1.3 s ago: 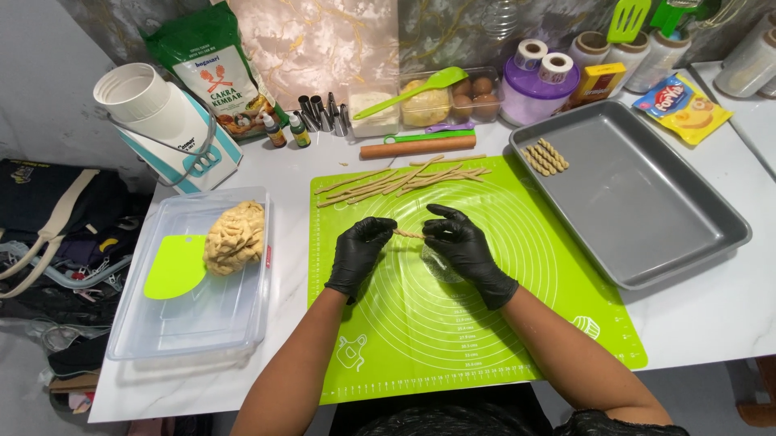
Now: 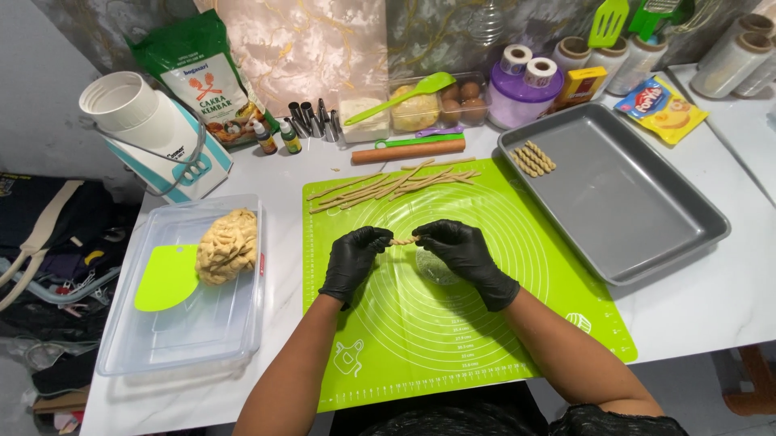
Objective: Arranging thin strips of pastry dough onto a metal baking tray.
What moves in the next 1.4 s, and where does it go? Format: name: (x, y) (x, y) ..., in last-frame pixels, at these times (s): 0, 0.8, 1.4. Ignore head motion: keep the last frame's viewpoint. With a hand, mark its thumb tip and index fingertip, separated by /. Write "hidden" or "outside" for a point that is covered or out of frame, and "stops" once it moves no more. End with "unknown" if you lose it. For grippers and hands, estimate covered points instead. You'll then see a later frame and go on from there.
twisted dough strip: (404, 241) (549, 141) (548, 152)
left hand: (389, 240)/(392, 235) (400, 251)/(405, 236) (398, 256)/(405, 240)
right hand: (418, 238)/(417, 226) (557, 124)/(558, 116) (557, 158)/(557, 149)

